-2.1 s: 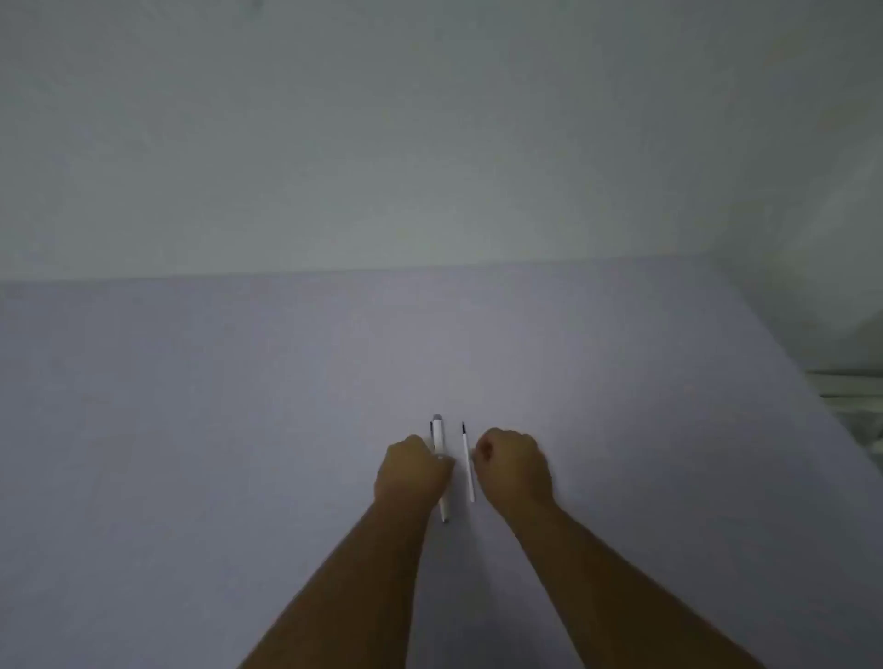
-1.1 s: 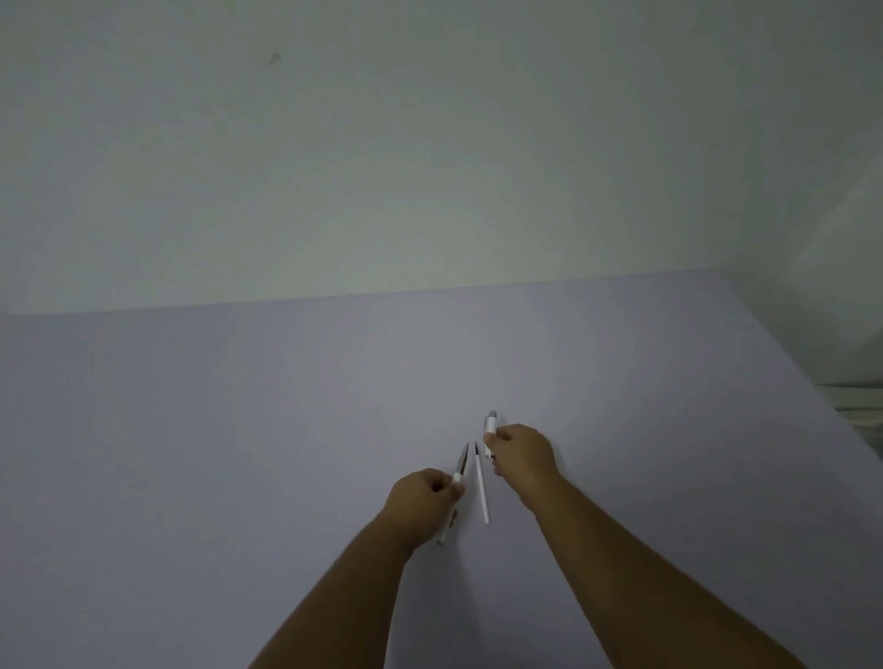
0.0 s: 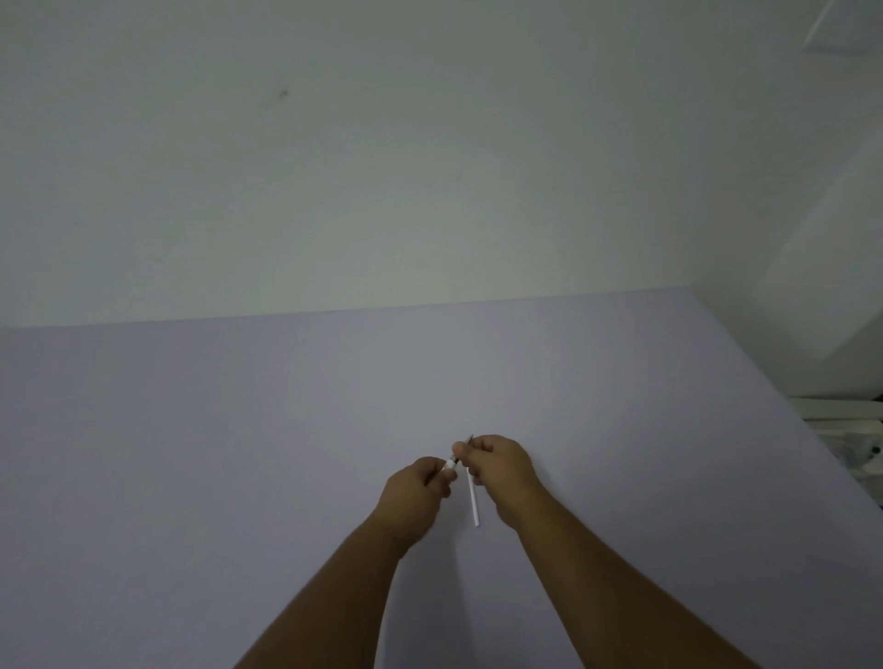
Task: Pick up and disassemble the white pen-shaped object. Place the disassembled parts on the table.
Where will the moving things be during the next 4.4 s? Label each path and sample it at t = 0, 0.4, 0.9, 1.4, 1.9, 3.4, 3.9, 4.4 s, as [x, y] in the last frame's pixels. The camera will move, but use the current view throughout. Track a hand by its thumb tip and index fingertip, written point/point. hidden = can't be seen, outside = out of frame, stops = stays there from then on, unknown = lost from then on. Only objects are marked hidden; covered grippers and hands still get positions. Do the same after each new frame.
white pen barrel: [444, 470] [449, 462] [447, 462] [442, 463] [440, 464] [443, 464] [429, 464] [426, 473]
silver pen tip section: [459, 455] [463, 446] [460, 447] [457, 448] [456, 449] [474, 433] [509, 403] [497, 465]
clear refill with dark ink: hidden hidden hidden hidden hidden [456, 452] [460, 435] [452, 445]
left hand: [443, 461]/[453, 473] [444, 454]/[459, 467] [443, 451]/[454, 463] [438, 449]/[448, 463] [438, 452]/[447, 466] [440, 454]/[451, 467] [435, 452]/[452, 451] [428, 464]/[445, 463]
right hand: [454, 442]/[453, 457] [458, 435]/[457, 444] [459, 433]/[458, 439] [458, 439]/[453, 442] [454, 433]/[454, 443] [468, 434]/[462, 428] [503, 404]/[507, 400] [503, 463]/[502, 464]

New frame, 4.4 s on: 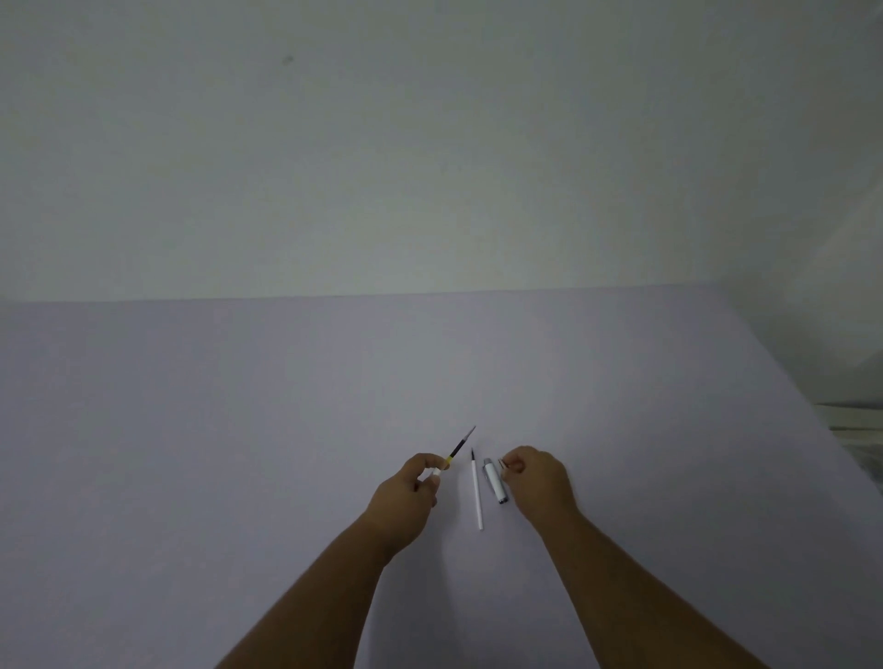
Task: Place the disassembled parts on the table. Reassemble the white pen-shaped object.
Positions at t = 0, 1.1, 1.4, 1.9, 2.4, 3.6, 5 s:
white pen barrel: [429, 475] [443, 477] [439, 478] [428, 477] [413, 487] [458, 475] [444, 476]
silver pen tip section: [504, 466] [505, 477] [505, 477] [505, 477] [505, 477] [505, 477] [493, 418]
white ink refill: [476, 490] [476, 490] [476, 490] [476, 490] [452, 470] [482, 457] [460, 456]
clear refill with dark ink: [458, 447] [527, 458] [521, 479] stops
left hand: [432, 466]/[450, 465] [444, 469]/[452, 464] [440, 469]/[449, 467] [430, 468]/[433, 473] [414, 483]/[419, 484] [460, 470]/[471, 471] [447, 471]/[462, 458]
right hand: [510, 464]/[509, 465] [525, 446]/[525, 450] [521, 478]/[525, 476] [493, 462]/[490, 474] [459, 478]/[462, 481] [494, 428]/[493, 437] [495, 409]/[486, 419]

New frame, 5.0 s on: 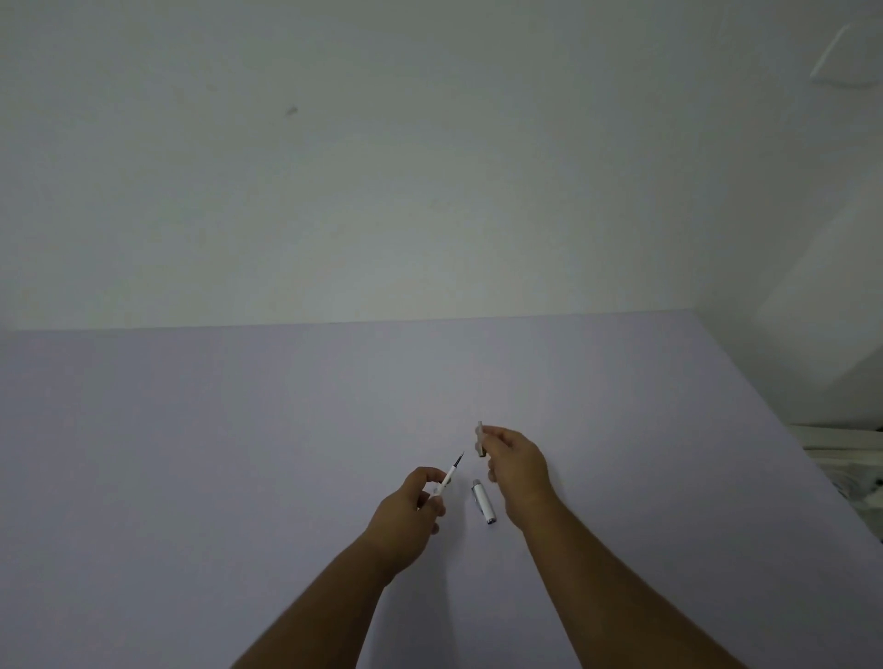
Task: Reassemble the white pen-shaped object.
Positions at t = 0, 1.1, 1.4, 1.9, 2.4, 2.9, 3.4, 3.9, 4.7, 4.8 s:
white pen barrel: [433, 495] [455, 495] [455, 497] [454, 488] [460, 470] [466, 462] [469, 456] [469, 459] stops
silver pen tip section: [480, 439] [504, 438] [491, 448] [478, 461] [485, 456] [493, 450] [500, 444] [502, 446] [496, 455] [499, 454]
white ink refill: [448, 476] [471, 477] [469, 483] [463, 481] hidden hidden hidden hidden hidden hidden
left hand: [436, 490]/[451, 477] [457, 490]/[473, 478] [458, 488]/[472, 475] [454, 482]/[464, 483] [463, 464]/[467, 469] [473, 454]/[471, 463] [472, 450]/[475, 455] [474, 451]/[475, 457] [479, 455]/[479, 463] [479, 456]/[481, 463]
right hand: [482, 430]/[474, 440] [505, 435]/[504, 435] [492, 443]/[489, 442] [480, 459]/[473, 454] [475, 435]/[483, 456] [487, 432]/[487, 452] [499, 438]/[493, 437] [495, 432]/[491, 442] [491, 434]/[491, 457] [492, 437]/[487, 451]

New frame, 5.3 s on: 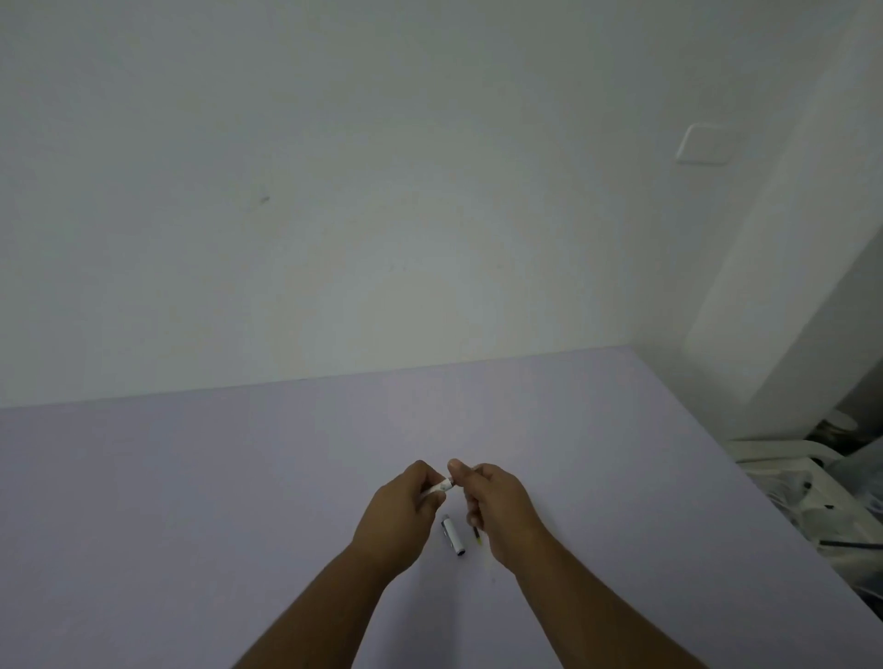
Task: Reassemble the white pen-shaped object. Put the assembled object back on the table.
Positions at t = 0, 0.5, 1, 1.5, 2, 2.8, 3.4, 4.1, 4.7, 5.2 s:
white pen barrel: [436, 490] [432, 491] [407, 495] [389, 531] [406, 534] [425, 547] [433, 564] stops
white pen cap: [454, 535] [454, 535] [454, 535] [439, 511] [430, 451] [431, 484] [428, 514] stops
silver pen tip section: [457, 480] [457, 479] [427, 473] [398, 484] [419, 487] hidden hidden hidden hidden hidden
clear refill with dark ink: [479, 537] [479, 537] [479, 537] [479, 537] [479, 537] [479, 537] [466, 536] [454, 538] stops
left hand: [440, 481]/[440, 490] [436, 485]/[435, 491] [412, 486]/[415, 484] [392, 514]/[404, 508] [412, 517]/[421, 511] [427, 530]/[437, 524] [433, 545]/[428, 544] stops
right hand: [451, 464]/[456, 485] [451, 474]/[446, 476] [457, 464]/[451, 476] [439, 502]/[447, 503] [428, 443]/[423, 453] [433, 474]/[430, 480] [476, 535]/[475, 536] [453, 540]/[457, 547] stops

